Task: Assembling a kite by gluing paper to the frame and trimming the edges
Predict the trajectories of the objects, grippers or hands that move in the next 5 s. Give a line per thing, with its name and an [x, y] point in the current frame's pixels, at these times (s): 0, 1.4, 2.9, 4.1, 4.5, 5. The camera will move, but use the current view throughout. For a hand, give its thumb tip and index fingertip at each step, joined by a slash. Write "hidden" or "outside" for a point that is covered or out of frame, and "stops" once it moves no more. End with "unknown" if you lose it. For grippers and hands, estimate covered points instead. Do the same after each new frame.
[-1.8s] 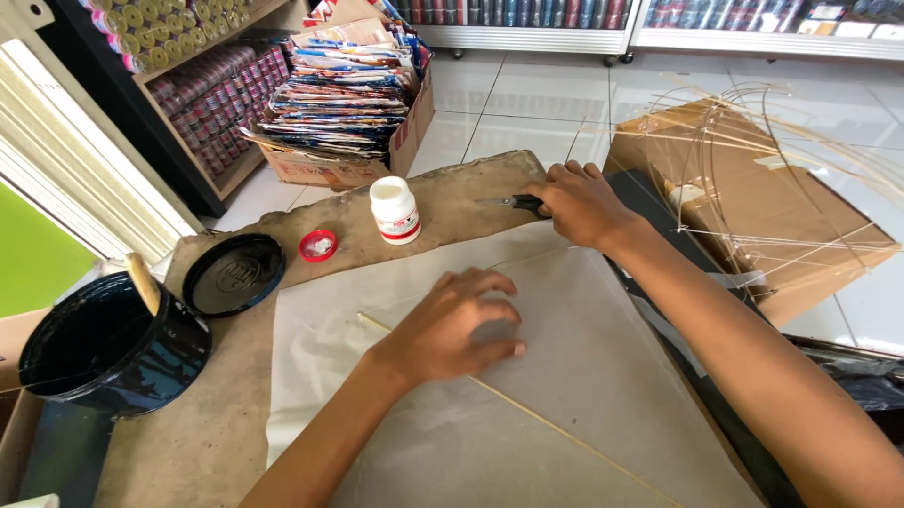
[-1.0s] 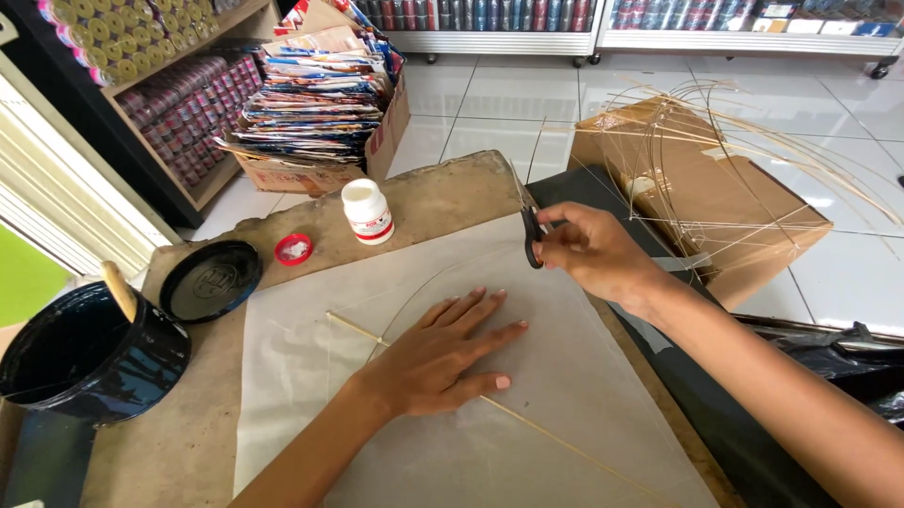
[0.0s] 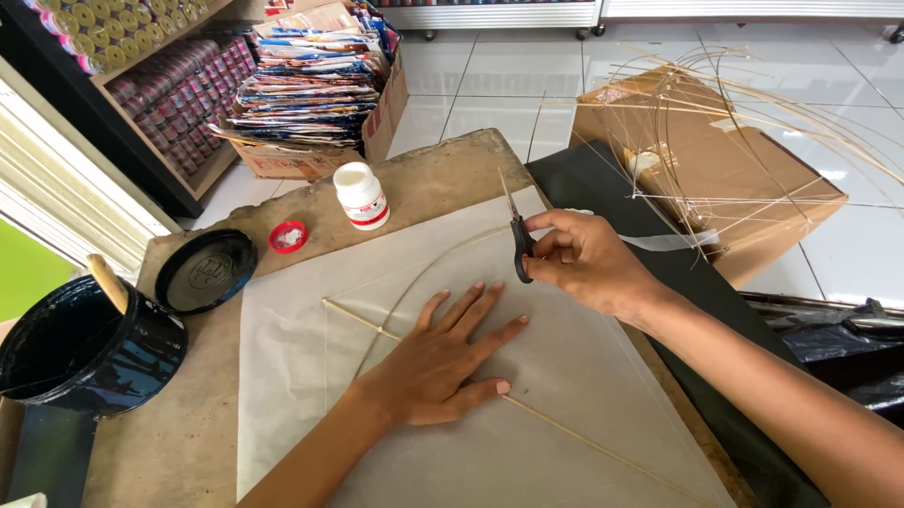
scissors with black and orange handles: [518, 234] [517, 211] [477, 173] stops
bamboo kite frame: [506, 398] [488, 386] [472, 380] [459, 361] stops
left hand: [508, 385]/[526, 324] [463, 352]/[470, 342] [463, 372]/[453, 367] [317, 303]/[333, 300] [319, 301]/[335, 297] [278, 284]/[305, 265]
right hand: [522, 267]/[519, 233] [535, 239]/[529, 209] [505, 171]/[483, 157] [386, 330]/[385, 328] stops

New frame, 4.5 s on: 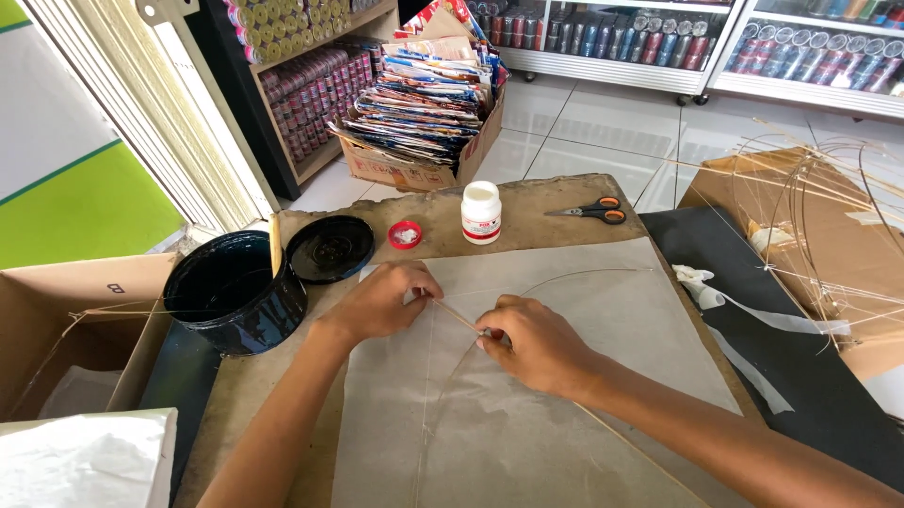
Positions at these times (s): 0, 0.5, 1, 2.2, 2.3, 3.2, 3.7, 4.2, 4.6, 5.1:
bamboo kite frame: [551, 387] [556, 385] [559, 384] [567, 378] [568, 377] [559, 372] [552, 365] [552, 360] [559, 348] [565, 334]
translucent white kite paper sheet: [523, 398] [523, 398] [535, 393] [546, 394] [547, 392] [542, 389] [530, 383] [532, 375] [521, 356] [505, 344]
left hand: [427, 300]/[442, 300] [389, 277]/[415, 264] [388, 274]/[404, 267] [379, 269]/[375, 258] [382, 271]/[380, 256] [393, 268]/[406, 246] [392, 263]/[404, 226] [406, 240]/[395, 220] [352, 189]/[373, 198] [380, 215]/[384, 211]
right hand: [488, 339]/[482, 338] [494, 339]/[488, 337] [496, 336]/[488, 338] [504, 325]/[496, 322] [504, 325]/[496, 320] [502, 325]/[494, 316] [495, 327]/[487, 323] [493, 321]/[487, 314] [500, 300]/[493, 295] [510, 281]/[499, 268]

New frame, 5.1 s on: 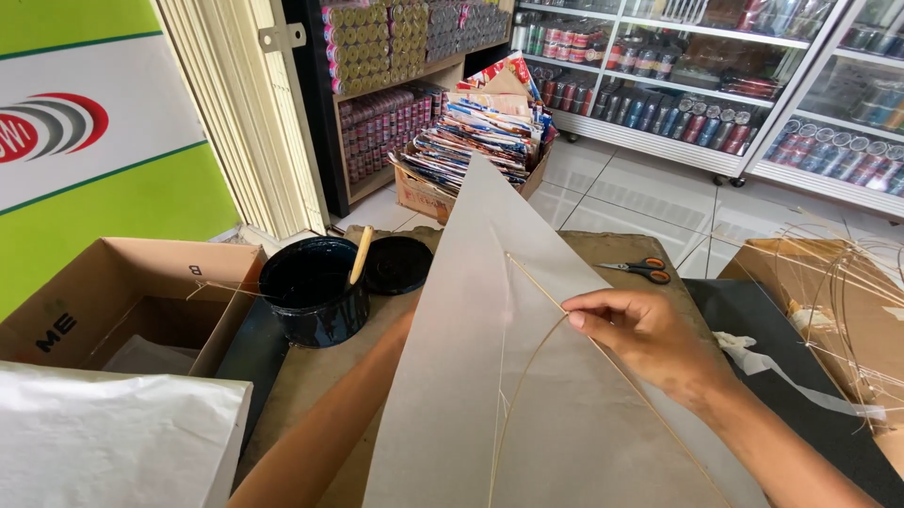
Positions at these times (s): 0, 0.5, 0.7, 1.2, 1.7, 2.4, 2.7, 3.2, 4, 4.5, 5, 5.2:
bamboo kite frame: [624, 375] [622, 357] [623, 356] [635, 359] [670, 427] [569, 425] [541, 442] [531, 449] [539, 450] [517, 444] [516, 455] [522, 458]
translucent white kite paper sheet: [551, 381] [539, 360] [525, 359] [512, 366] [783, 436] [632, 378] [528, 425] [522, 431] [534, 426] [529, 426] [523, 422] [531, 423]
left hand: [461, 244]/[465, 241] [443, 264]/[436, 259] [440, 289]/[429, 282] [521, 226]/[483, 213] [573, 258]/[500, 237] [577, 290]/[548, 285] [552, 344]/[531, 342] [550, 359]/[536, 354] [553, 360]/[562, 347] [568, 387]/[570, 343] [521, 366]/[526, 324] [499, 320]/[496, 292]
right hand: [577, 320]/[566, 307] [570, 293]/[561, 283] [567, 292]/[558, 279] [570, 282]/[558, 269] [584, 251]/[559, 247] [687, 282]/[665, 272] [711, 304]/[692, 292] [596, 347]/[602, 313] [682, 397]/[655, 323] [605, 345]/[596, 305] [552, 456]/[546, 376] [559, 461]/[549, 382]

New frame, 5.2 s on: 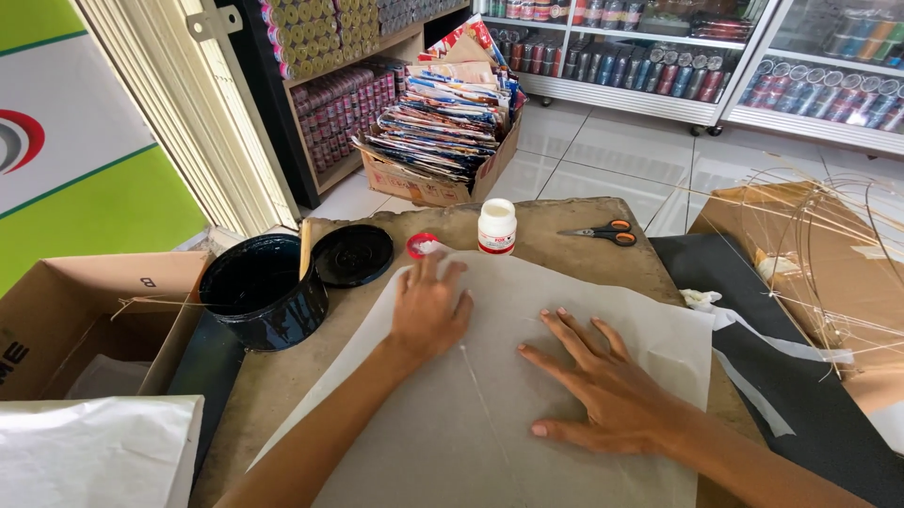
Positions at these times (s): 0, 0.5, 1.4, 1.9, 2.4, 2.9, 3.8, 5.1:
bamboo kite frame: [497, 430] [515, 431] stops
translucent white kite paper sheet: [501, 395] [531, 396] [523, 403] stops
left hand: [467, 295]/[462, 267] [486, 322]/[473, 293] [491, 341]/[487, 286] [479, 355]/[467, 296] [470, 345]/[468, 296] [464, 347]/[468, 296] [465, 345]/[469, 296] [494, 374]/[474, 297]
right hand: [533, 429]/[519, 352] [559, 438]/[539, 358] [520, 468]/[494, 376] [522, 472]/[487, 371] [522, 467]/[486, 377] [522, 474]/[486, 376] [525, 474]/[487, 377] [498, 352]/[496, 300]

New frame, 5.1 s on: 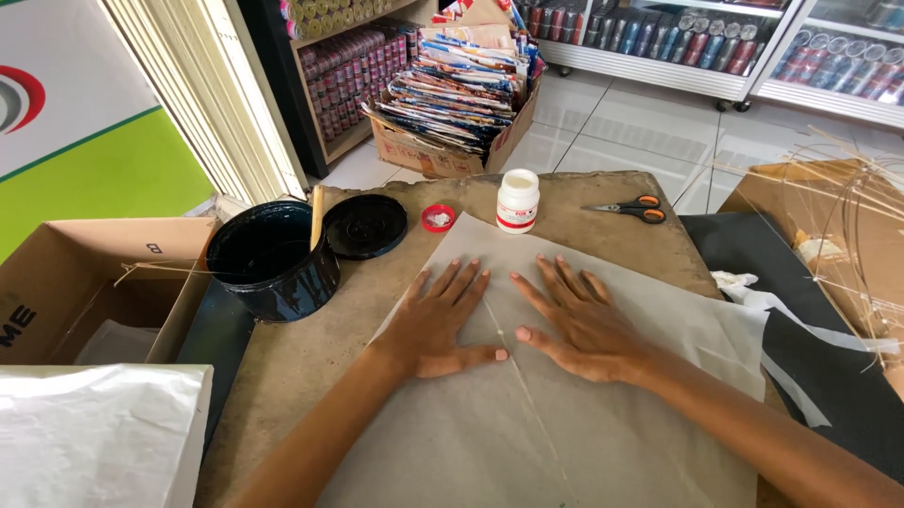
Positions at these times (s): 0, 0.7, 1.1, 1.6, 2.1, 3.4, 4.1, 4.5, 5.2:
left hand: [511, 356]/[489, 275] [510, 354]/[489, 274] [512, 356]/[489, 275] [512, 355]/[489, 276] [511, 357]/[490, 277] [574, 377]/[586, 308] [573, 376]/[590, 310] [551, 358]/[554, 293] [520, 344]/[520, 284]
right hand: [514, 332]/[512, 278] [529, 340]/[518, 289] [539, 332]/[525, 287] [600, 321]/[574, 283] [617, 322]/[588, 285] [644, 395]/[615, 332] [661, 387]/[630, 317] [653, 398]/[629, 327] outside/[527, 407]

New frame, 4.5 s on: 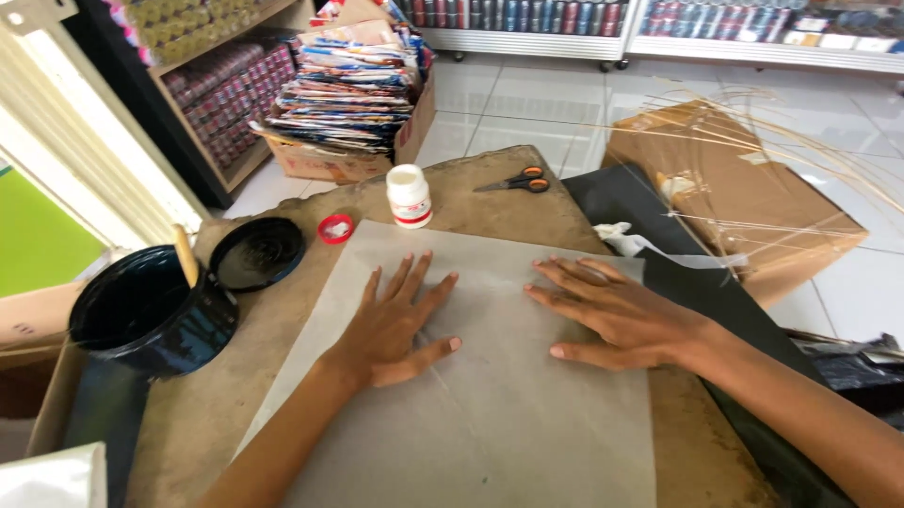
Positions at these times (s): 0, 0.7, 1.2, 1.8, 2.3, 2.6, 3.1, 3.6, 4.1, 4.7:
left hand: [459, 341]/[455, 278] [430, 334]/[424, 276] [433, 335]/[425, 275] [420, 323]/[427, 277] [419, 323]/[428, 277] [419, 323]/[428, 277] [428, 329]/[436, 279] [447, 388]/[473, 340] [445, 389]/[471, 337] [433, 361]/[439, 297]
right hand: [555, 354]/[526, 294] [496, 497]/[437, 393] outside/[453, 435] [503, 498]/[447, 425] outside/[486, 484] outside/[507, 502] outside/[488, 474] outside/[484, 477] outside/[485, 478] outside/[488, 489]

